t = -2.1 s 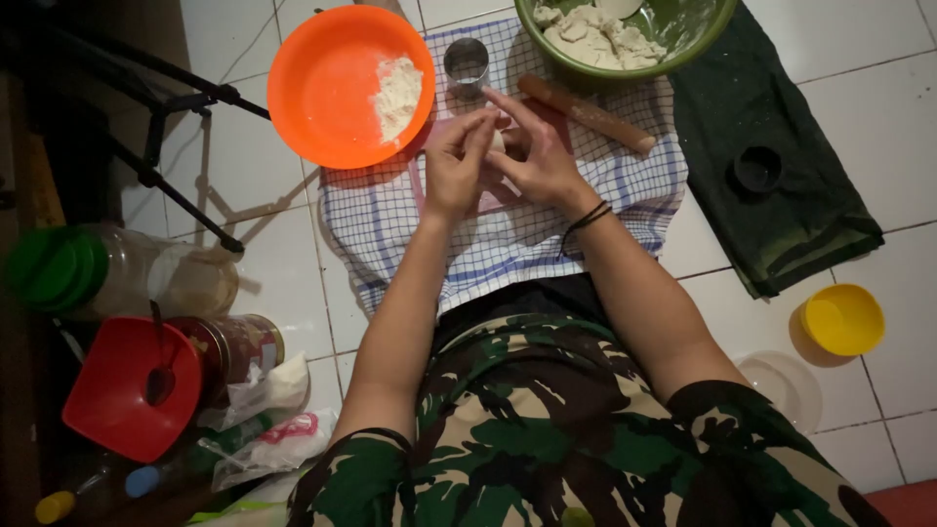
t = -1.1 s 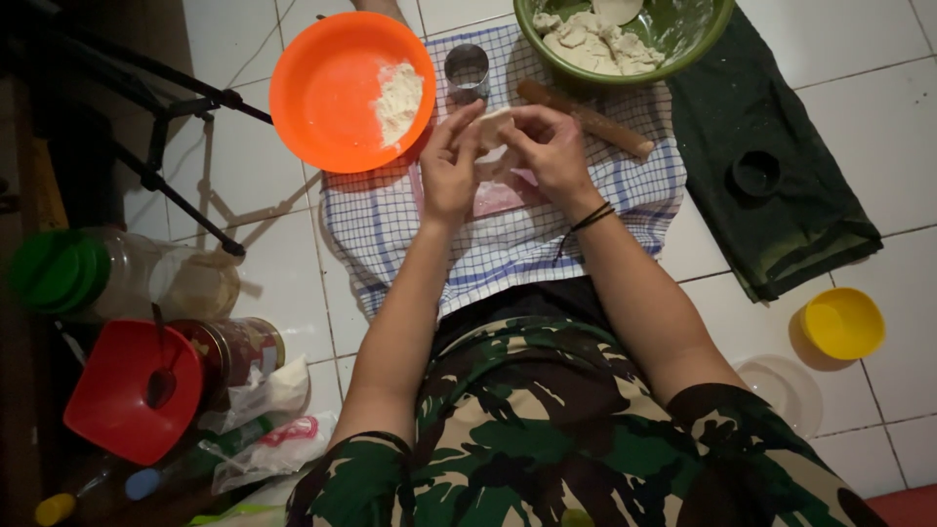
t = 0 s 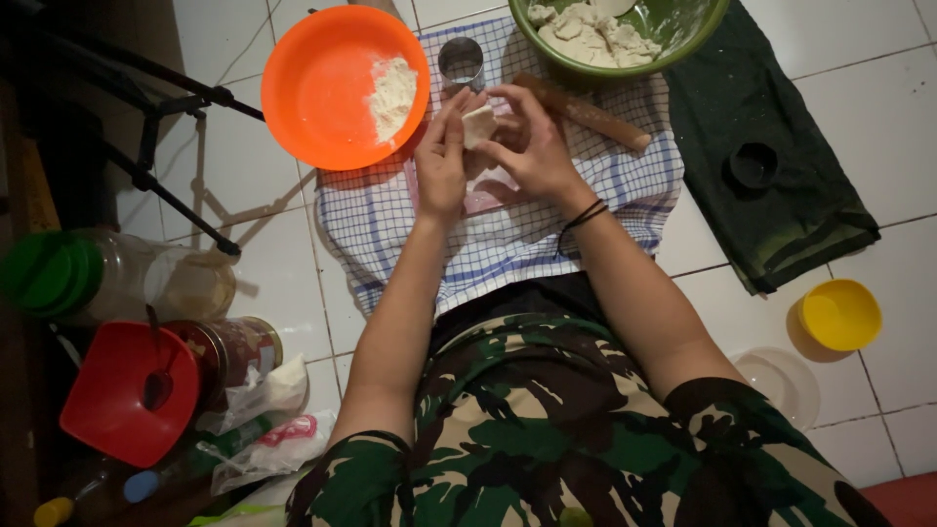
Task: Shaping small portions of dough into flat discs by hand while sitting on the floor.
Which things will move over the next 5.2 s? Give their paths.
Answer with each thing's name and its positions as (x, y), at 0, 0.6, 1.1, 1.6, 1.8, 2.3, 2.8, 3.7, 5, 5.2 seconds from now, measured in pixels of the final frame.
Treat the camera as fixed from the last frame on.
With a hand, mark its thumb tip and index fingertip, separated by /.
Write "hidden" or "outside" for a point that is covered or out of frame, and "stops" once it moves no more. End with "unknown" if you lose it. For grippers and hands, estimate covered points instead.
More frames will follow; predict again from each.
small white dough disc: (477, 126) (477, 132) (474, 143) (477, 135) (471, 144) (476, 138) (475, 136) (479, 135) stops
left hand: (455, 117)/(468, 92) (458, 120)/(478, 93) (463, 119)/(480, 96) (462, 122)/(470, 89) (455, 121)/(464, 89) (455, 118)/(450, 84) (458, 123)/(446, 80) (461, 127)/(458, 84) (469, 129)/(469, 89) (473, 130)/(473, 94)
right hand: (480, 155)/(487, 92) (471, 162)/(482, 78) (479, 161)/(481, 82) (487, 142)/(503, 68) (480, 154)/(484, 87) (486, 146)/(502, 69) (489, 142)/(495, 74) (491, 136)/(508, 68) (480, 165)/(484, 81) (481, 163)/(482, 84)

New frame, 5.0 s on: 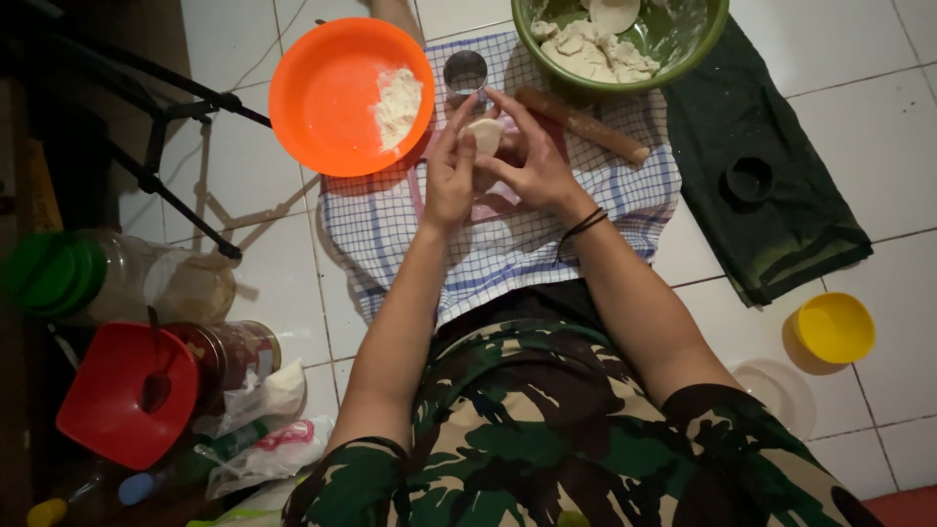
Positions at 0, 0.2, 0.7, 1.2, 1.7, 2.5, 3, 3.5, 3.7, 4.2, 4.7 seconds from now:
left hand: (473, 136)/(474, 97) (476, 137)/(478, 101) (473, 135)/(470, 94) (480, 136)/(469, 96) (482, 137)/(478, 111) (486, 143)/(473, 112) (487, 140)/(492, 119) (471, 137)/(486, 107) (474, 136)/(488, 103) (477, 138)/(480, 102) (473, 133)/(486, 112)
right hand: (483, 171)/(489, 89) (484, 170)/(487, 92) (493, 146)/(504, 81) (483, 165)/(489, 95) (499, 138)/(511, 89) (487, 158)/(500, 87) (486, 170)/(486, 93) (486, 166)/(491, 91) (488, 161)/(497, 89) (500, 139)/(507, 93) (485, 158)/(495, 120)

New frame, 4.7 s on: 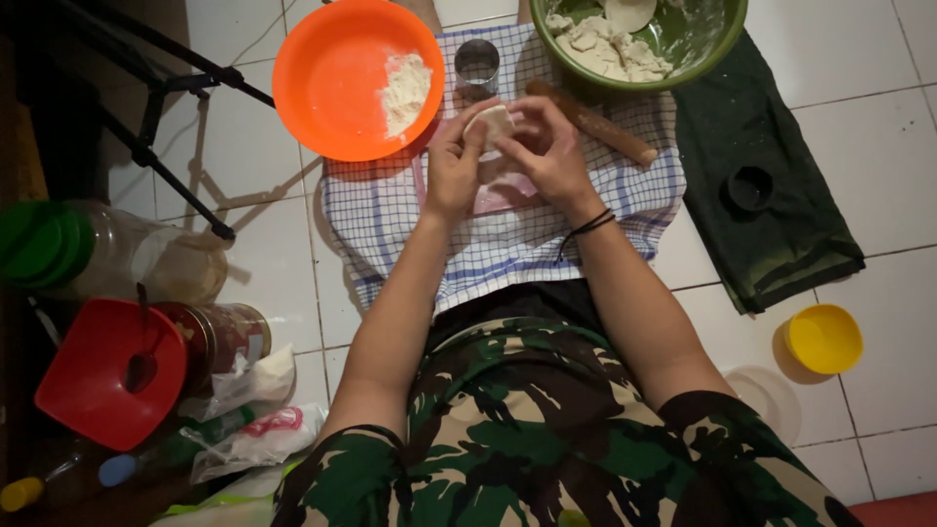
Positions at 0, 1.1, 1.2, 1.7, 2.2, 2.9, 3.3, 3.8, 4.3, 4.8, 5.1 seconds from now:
small white dough disc: (490, 126) (468, 112) (468, 113) (476, 117) (484, 126) (488, 127) (487, 121) (494, 121) (488, 130) stops
left hand: (484, 122)/(498, 102) (478, 117)/(461, 84) (477, 118)/(460, 84) (483, 123)/(480, 106) (489, 119)/(504, 114) (481, 115)/(490, 114) (478, 117)/(487, 110) (489, 125)/(486, 118) (498, 131)/(493, 111) (487, 122)/(487, 94) (482, 123)/(487, 94)
right hand: (494, 149)/(507, 110) (519, 121)/(517, 102) (520, 129)/(520, 106) (508, 129)/(511, 97) (494, 135)/(495, 126) (494, 134)/(495, 115) (498, 141)/(498, 99) (510, 127)/(507, 118) (499, 151)/(496, 146) (494, 144)/(488, 138) (488, 158)/(489, 132)

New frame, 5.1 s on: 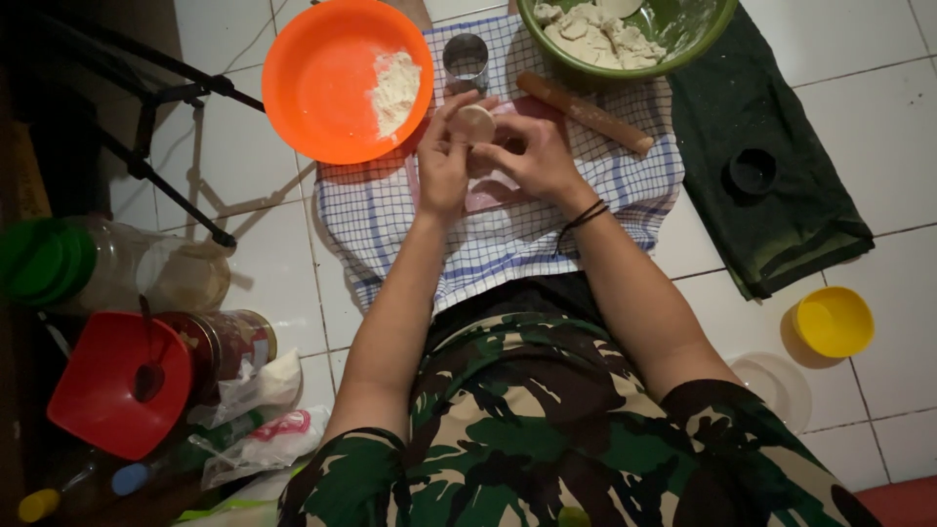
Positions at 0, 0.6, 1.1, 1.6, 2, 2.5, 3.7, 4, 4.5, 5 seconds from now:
small white dough disc: (471, 124) (471, 131) (475, 126) (487, 131) (483, 134) (481, 125) (486, 133) (481, 131) (487, 127) (489, 135)
left hand: (471, 122)/(474, 93) (449, 114)/(459, 81) (474, 123)/(463, 80) (477, 123)/(475, 110) (468, 120)/(489, 104) (480, 125)/(477, 96) (472, 120)/(487, 95) (461, 117)/(485, 99) (476, 122)/(493, 99) (478, 126)/(499, 122)
right hand: (479, 157)/(479, 131) (484, 143)/(478, 136) (493, 139)/(497, 92) (496, 135)/(508, 73) (482, 155)/(487, 80) (483, 141)/(497, 72) (487, 148)/(491, 79) (480, 156)/(487, 78) (486, 147)/(489, 78) (484, 159)/(478, 87)

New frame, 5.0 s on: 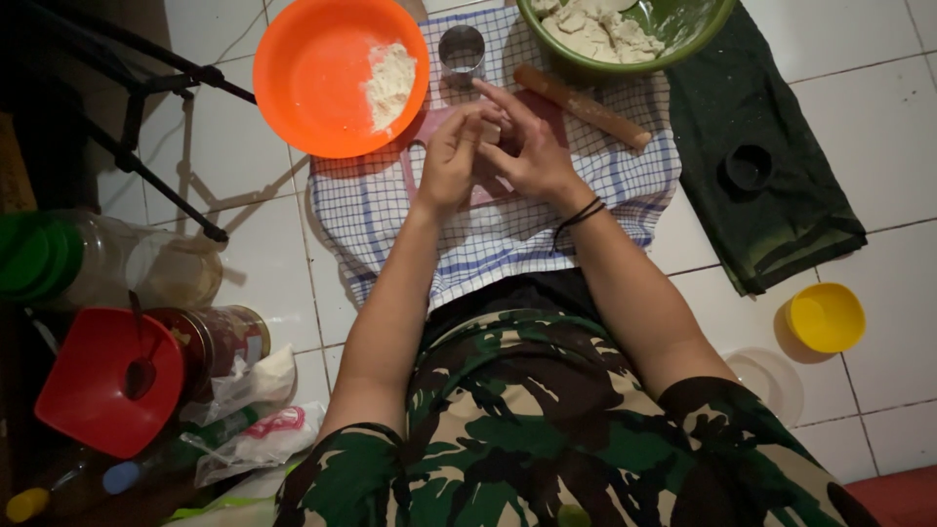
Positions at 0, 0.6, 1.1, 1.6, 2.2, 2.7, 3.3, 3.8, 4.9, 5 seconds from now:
small white dough disc: (488, 130) (482, 127) (480, 130) (471, 121) (472, 126) (470, 123) (472, 114) (488, 122) (478, 122) (477, 119)
left hand: (477, 121)/(498, 117) (469, 112)/(496, 105) (473, 116)/(488, 102) (470, 112)/(470, 82) (469, 114)/(477, 89) (474, 113)/(469, 80) (470, 111)/(473, 90) (480, 115)/(491, 93) (469, 114)/(483, 94) (462, 112)/(476, 94)
right hand: (483, 154)/(477, 81) (480, 152)/(490, 70) (479, 156)/(485, 71) (482, 135)/(499, 58) (478, 156)/(488, 70) (481, 136)/(495, 61) (480, 142)/(493, 63) (486, 138)/(495, 71) (491, 139)/(494, 77) (491, 134)/(493, 79)

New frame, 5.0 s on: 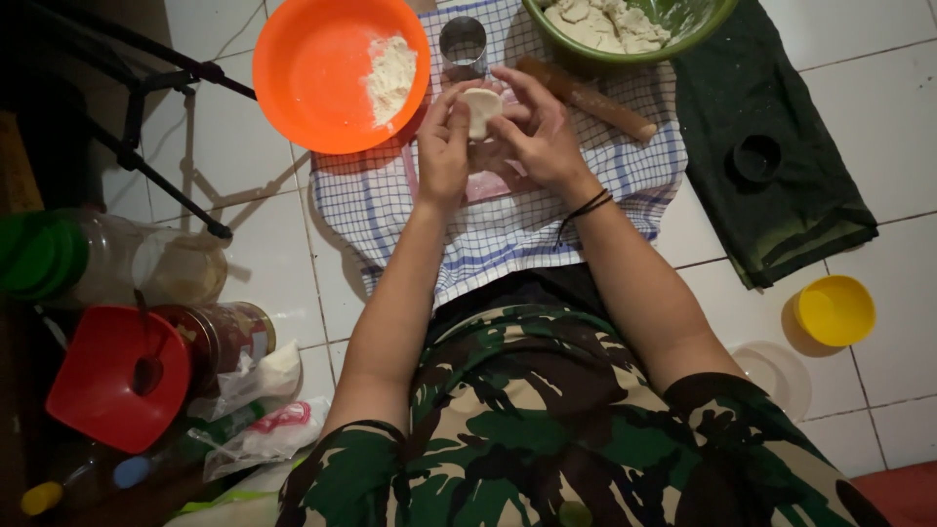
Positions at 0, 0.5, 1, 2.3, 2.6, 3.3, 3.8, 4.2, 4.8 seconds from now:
left hand: (463, 104)/(478, 85) (487, 111)/(473, 75) (481, 111)/(471, 85) (465, 109)/(483, 81) (461, 104)/(477, 74) (478, 113)/(468, 83) (469, 108)/(480, 88) (479, 114)/(475, 76) (470, 108)/(475, 95)
right hand: (493, 126)/(494, 70) (494, 120)/(497, 91) (483, 147)/(483, 65) (487, 125)/(491, 72) (486, 145)/(487, 62) (483, 135)/(508, 49) (486, 138)/(498, 56) (488, 125)/(501, 57) (483, 141)/(492, 66)

